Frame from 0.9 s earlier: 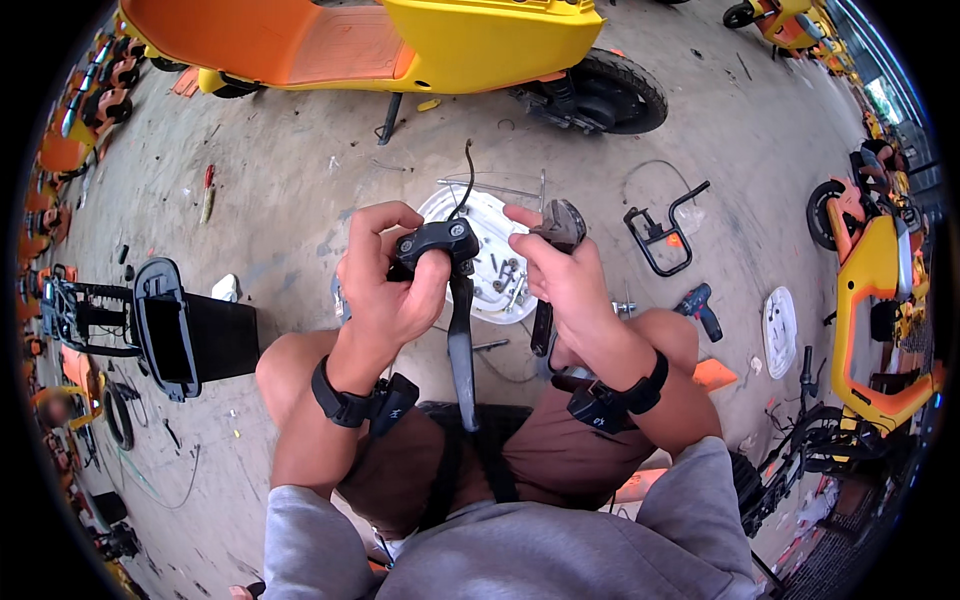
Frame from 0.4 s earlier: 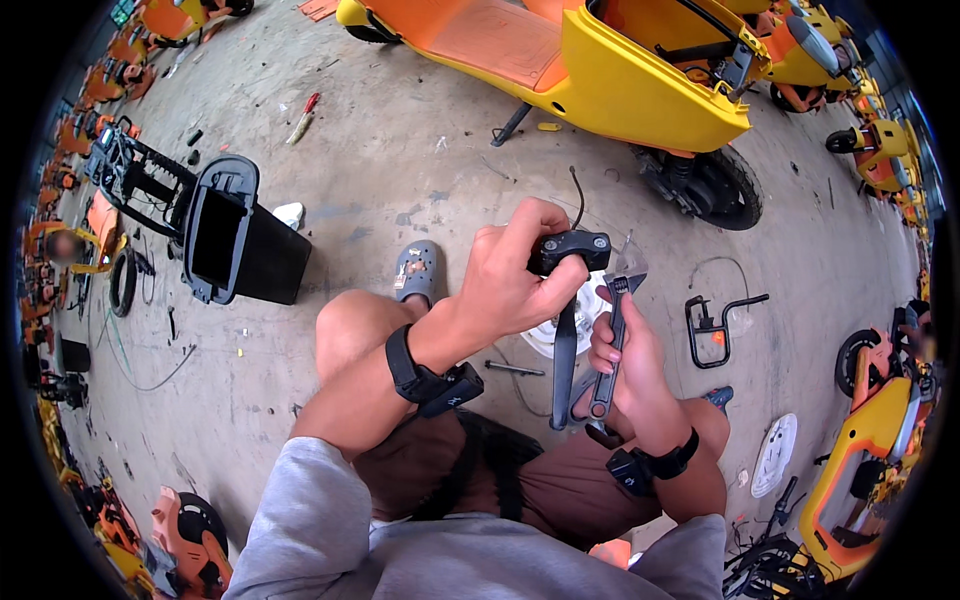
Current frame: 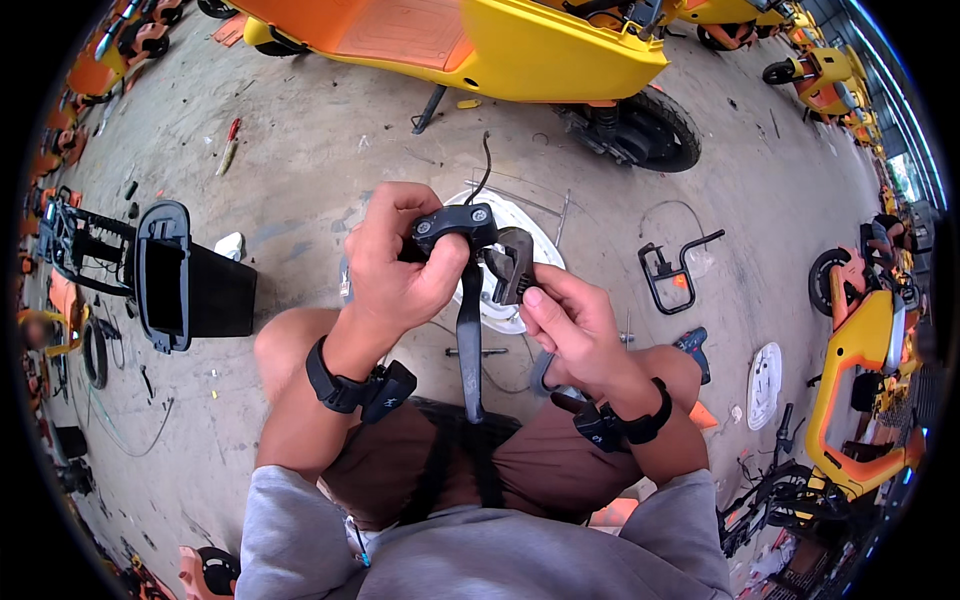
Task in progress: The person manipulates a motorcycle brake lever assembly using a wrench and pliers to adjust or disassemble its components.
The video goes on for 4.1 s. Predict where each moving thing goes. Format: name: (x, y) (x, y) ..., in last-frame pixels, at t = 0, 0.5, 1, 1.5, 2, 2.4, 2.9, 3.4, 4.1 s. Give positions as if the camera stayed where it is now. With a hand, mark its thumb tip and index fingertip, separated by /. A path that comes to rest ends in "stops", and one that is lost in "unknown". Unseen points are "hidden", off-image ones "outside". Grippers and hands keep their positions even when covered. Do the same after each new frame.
black brake lever assembly: (471, 277) (468, 281) (466, 290) (464, 297) (464, 285) (458, 287) (457, 301) (461, 316) (498, 308)
adjustable wrench: (514, 279) (516, 289) (524, 289) (526, 288) (516, 281) (507, 287) (518, 288) (535, 295) (595, 276)
left hand: (442, 226)/(428, 206) (437, 242)/(432, 225) (444, 248)/(440, 229) (453, 255)/(450, 230) (445, 241)/(446, 220) (442, 234)/(466, 212) (449, 249)/(478, 229) (465, 253)/(494, 238) (504, 271)/(510, 241)
right hand: (531, 296)/(511, 281) (533, 305)/(516, 300) (541, 306)/(533, 272) (542, 304)/(536, 265) (528, 300)/(531, 265) (537, 302)/(529, 273) (559, 299)/(535, 280) (576, 306)/(556, 288) (528, 286)/(523, 256)

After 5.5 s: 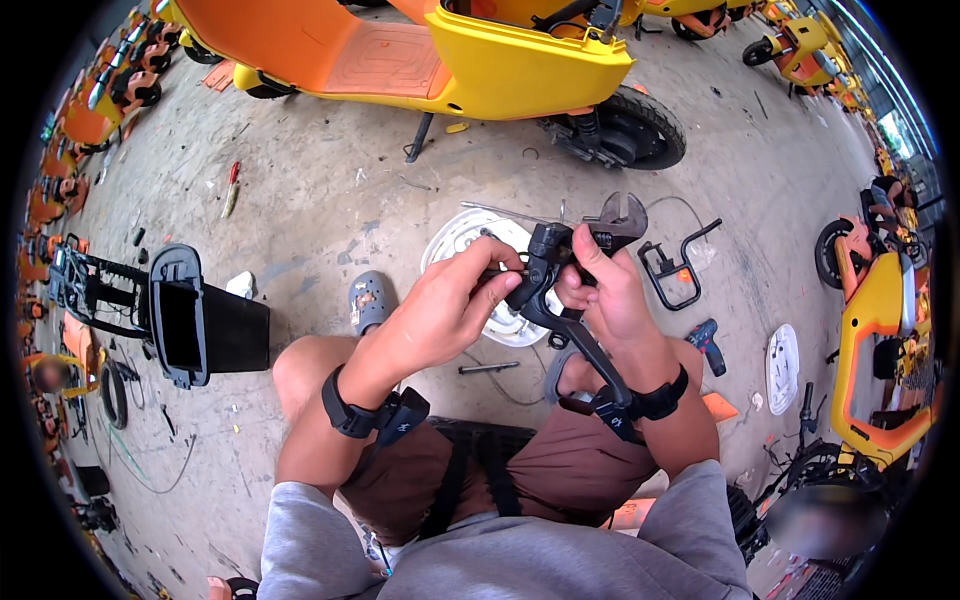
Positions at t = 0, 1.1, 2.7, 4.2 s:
black brake lever assembly: (534, 295) (527, 296) (508, 319) (457, 315)
adjustable wrench: (606, 237) (585, 245) (562, 264) (522, 298)
left hand: (513, 282)/(510, 266) (523, 282)/(519, 242) (510, 265)/(490, 259) (450, 269)/(448, 254)
right hand: (585, 224)/(568, 252) (555, 238)/(542, 272) (526, 257)/(518, 265) (498, 343)/(512, 263)

